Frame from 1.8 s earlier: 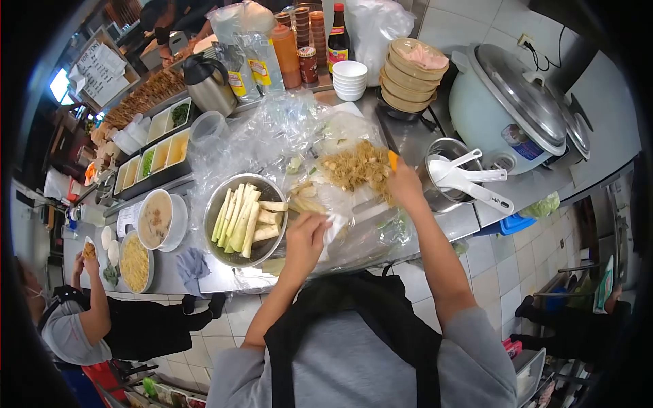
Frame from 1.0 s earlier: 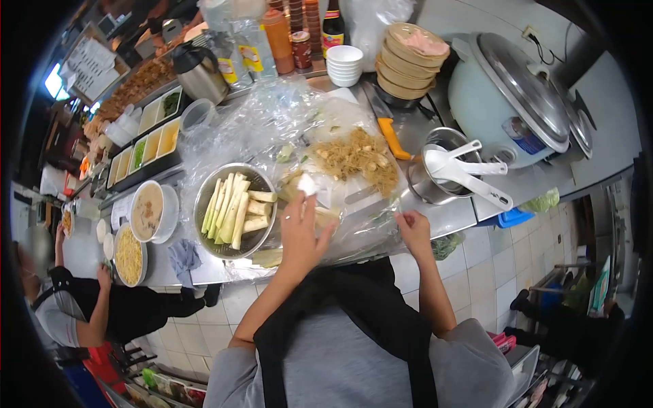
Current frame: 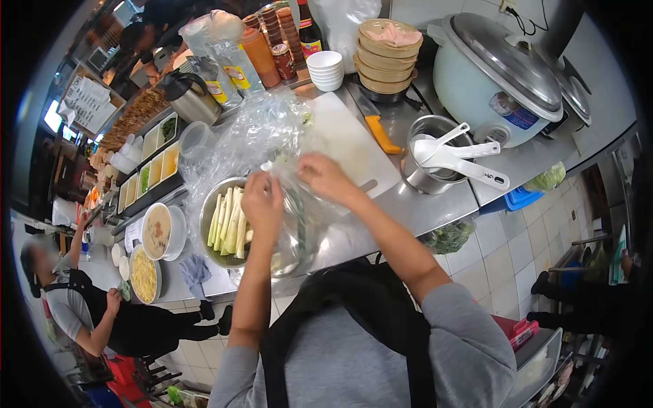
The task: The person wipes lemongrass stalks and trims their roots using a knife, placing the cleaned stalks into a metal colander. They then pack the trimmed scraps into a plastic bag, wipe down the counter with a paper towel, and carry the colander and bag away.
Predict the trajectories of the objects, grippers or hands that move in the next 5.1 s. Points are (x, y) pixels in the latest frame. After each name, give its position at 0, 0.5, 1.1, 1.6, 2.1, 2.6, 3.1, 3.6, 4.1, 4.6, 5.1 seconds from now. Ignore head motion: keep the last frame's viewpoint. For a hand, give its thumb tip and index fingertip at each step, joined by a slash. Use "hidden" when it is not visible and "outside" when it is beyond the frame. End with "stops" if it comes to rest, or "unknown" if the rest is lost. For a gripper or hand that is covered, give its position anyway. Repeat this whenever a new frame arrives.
crumpled white paper towel: (268, 168) (268, 164) (281, 180) (315, 156) (343, 138) (399, 191) (387, 156) (412, 235) (439, 243) (504, 196) (392, 200)
clear plastic bag with lemongrass scraps: (288, 189) (287, 187) (298, 176) (279, 170) stops
left hand: (275, 179)/(272, 178) (306, 193)/(272, 170) (293, 202)/(286, 187) (328, 151)/(332, 139) (345, 155)/(350, 143) (389, 194)/(397, 186) (382, 156)/(386, 151) (407, 223)/(411, 221) (421, 246)/(442, 229) (334, 243)/(342, 228) (271, 217)/(279, 204)
right hand: (300, 176)/(301, 171) (294, 182)/(306, 187) (381, 207)/(381, 192) (280, 236)/(281, 218) (286, 237)/(287, 225) (282, 241)/(282, 223) (343, 243)/(337, 228) (393, 253)/(391, 243) (435, 237)/(437, 229) (514, 194)/(517, 190) (391, 213)/(391, 203)

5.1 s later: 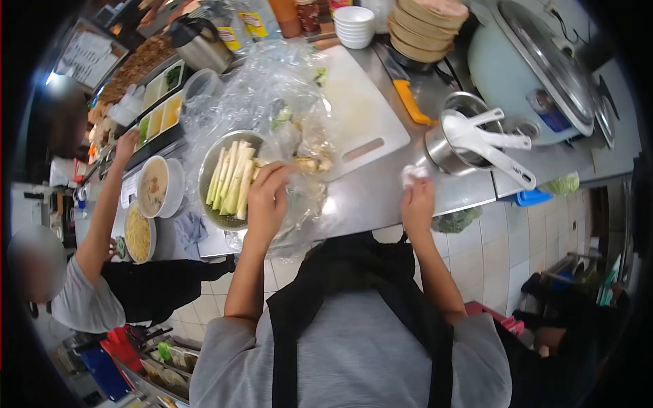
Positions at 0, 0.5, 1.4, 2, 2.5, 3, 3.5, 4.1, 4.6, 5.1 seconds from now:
crumpled white paper towel: (412, 174) (357, 182) hidden hidden hidden hidden hidden hidden hidden hidden
metal colander of lemongrass stalks: (235, 180) (239, 180) (203, 267) (236, 307) (227, 285) (220, 297) (222, 298) (218, 303) (217, 307) (220, 308)
clear plastic bag with lemongrass scraps: (291, 138) (291, 138) (269, 136) (263, 124) (254, 155) (266, 147) (274, 135) (270, 132) (269, 139) (261, 128)
left hand: (281, 179)/(291, 166) (226, 221)/(230, 216) (213, 323)/(209, 307) (256, 350)/(248, 339) (243, 331)/(239, 319) (244, 336)/(239, 325) (244, 337)/(240, 326) (244, 338)/(241, 328) (246, 340)/(240, 328) (250, 342)/(246, 331)
right hand: (410, 188)/(412, 177) (355, 166)/(352, 169) (286, 178)/(280, 172) (293, 91)/(289, 82) (284, 160)/(276, 148) (272, 94)/(271, 83) (245, 159)/(247, 151) (270, 80)/(265, 65) (329, 164)/(300, 154) (254, 118)/(243, 105)

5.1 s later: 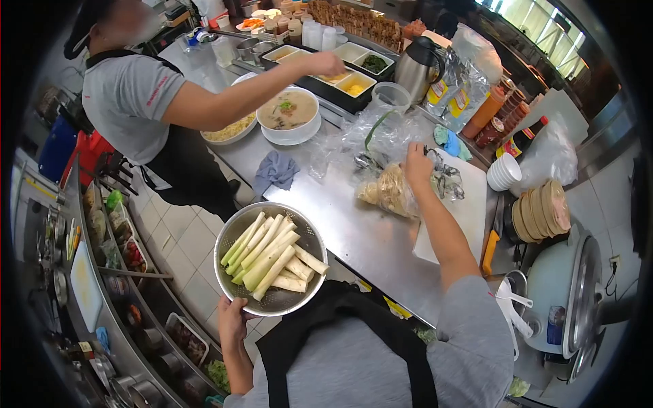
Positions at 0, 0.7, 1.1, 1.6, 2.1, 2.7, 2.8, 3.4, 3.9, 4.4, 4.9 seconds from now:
metal colander of lemongrass stalks: (270, 258) (275, 257) (280, 254) (334, 249) (313, 245) (424, 212) (431, 196) (444, 190) stops
clear plastic bag with lemongrass scraps: (393, 168) (385, 176) (398, 194) (435, 185) (437, 185) (538, 202) (548, 213) (546, 241) (383, 261) (278, 281) (279, 290)
left hand: (244, 299)/(247, 287) (247, 295)/(250, 283) (243, 289)/(248, 275) (287, 272)/(295, 258) (272, 275)/(279, 260) (396, 233)/(400, 226) (409, 217)/(412, 210) (444, 254)/(437, 237) (289, 299)/(283, 252) (283, 324)/(282, 277) (284, 302)/(277, 285)
right hand: (406, 163)/(408, 146) (401, 190)/(404, 170) (383, 219)/(389, 207) (446, 192)/(462, 196) (446, 204)/(455, 195) (549, 237)/(563, 223) (554, 250)/(570, 236) (554, 272)/(568, 262) (407, 287)/(416, 262) (288, 300)/(285, 295) (283, 311)/(284, 303)

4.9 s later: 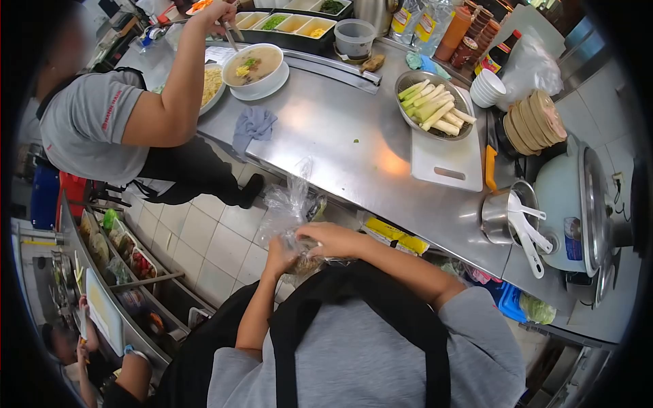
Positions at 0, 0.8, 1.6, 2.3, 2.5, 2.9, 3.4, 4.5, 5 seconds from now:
crumpled white paper towel: hidden (388, 195) (390, 137) (319, 183) (391, 163) (375, 168) (289, 169) (277, 247) (270, 249)
clear plastic bag with lemongrass scraps: (296, 233) (318, 213) (323, 216) (323, 216) (324, 218) (318, 217) (292, 203) (289, 228) (282, 236)
left hand: (303, 248)/(292, 233) (302, 207)/(310, 202) (305, 214)/(314, 208) (308, 214)/(317, 208) (307, 215)/(316, 207) (304, 216)/(313, 210) (280, 206)/(287, 197) (271, 235)/(282, 229) (263, 240)/(269, 229)
right hand: (306, 250)/(305, 241) (394, 193)/(397, 190) (394, 137)/(395, 131) (340, 173)/(339, 170) (394, 169)/(396, 165) (382, 173)/(384, 168) (298, 165)/(296, 163) (277, 237)/(275, 235) (433, 129)/(429, 128)

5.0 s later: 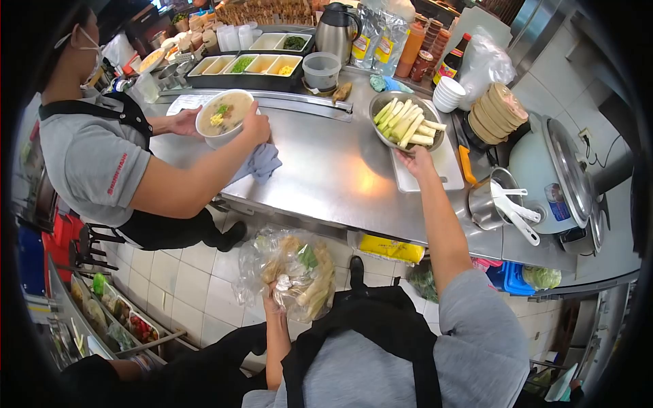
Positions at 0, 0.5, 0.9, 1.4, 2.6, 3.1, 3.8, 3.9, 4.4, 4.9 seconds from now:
crumpled white paper towel: (281, 289) (274, 283) (274, 285) (281, 274) hidden hidden (247, 330) (247, 329) (249, 257) (244, 251)
metal colander of lemongrass stalks: (406, 122) (335, 160) stops
clear plastic bag with lemongrass scraps: (289, 273) (282, 270) (284, 274) (294, 265) (304, 331) (287, 331) (245, 320) (246, 319) (245, 250) (245, 244)
white cutting board: (428, 151) (428, 151) (422, 148) (414, 192) (357, 270) (343, 249) (270, 253) (266, 247) (247, 226) (250, 224)
left hand: (272, 282)/(274, 270) (267, 277)/(274, 270) (266, 282)/(274, 274) (274, 271)/(281, 262) (301, 346)/(296, 332) (282, 340)/(281, 335) (241, 330)/(243, 321) (243, 329)/(244, 320) (238, 257)/(241, 254) (238, 253)/(239, 251)
right hand: (411, 143)/(405, 142) (360, 190)/(354, 186) (416, 198)/(422, 190) (430, 238)/(416, 244) (391, 268)/(386, 266) (392, 251)/(385, 244) (308, 262)/(307, 257) (301, 255)/(301, 250) (278, 234)/(276, 230) (284, 233)/(281, 231)

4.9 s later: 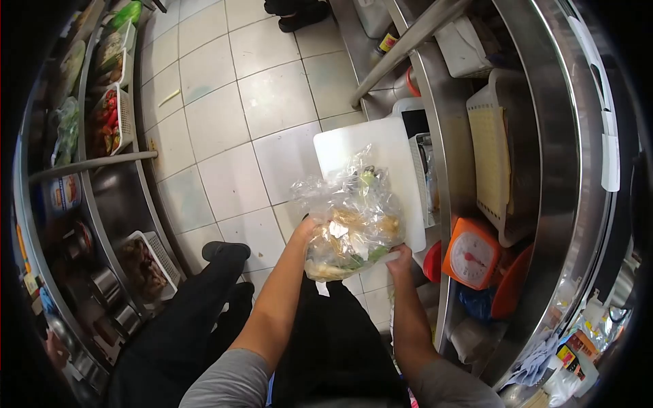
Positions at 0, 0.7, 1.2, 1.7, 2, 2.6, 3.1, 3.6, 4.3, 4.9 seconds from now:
crumpled white paper towel: (338, 230) (359, 217) (318, 234) (255, 258) (207, 276) (229, 386) hidden hidden hidden outside
clear plastic bag with lemongrass scraps: (349, 224) (373, 214) (331, 243) (280, 273) (244, 253) (285, 359) outside outside outside outside
white cutting board: (371, 184) (387, 165) (409, 170) (410, 172) hidden hidden hidden hidden hidden hidden
left hand: (328, 221)/(331, 215) (350, 203)/(354, 189) (323, 230)/(329, 218) (272, 266)/(277, 250) (265, 278)/(273, 254) (277, 392)/(275, 361) outside outside outside outside
right hand: (388, 253)/(389, 245) (431, 229)/(429, 227) (420, 221)/(430, 221) (366, 217)/(373, 209) outside (541, 363)/(541, 360) outside outside outside unknown

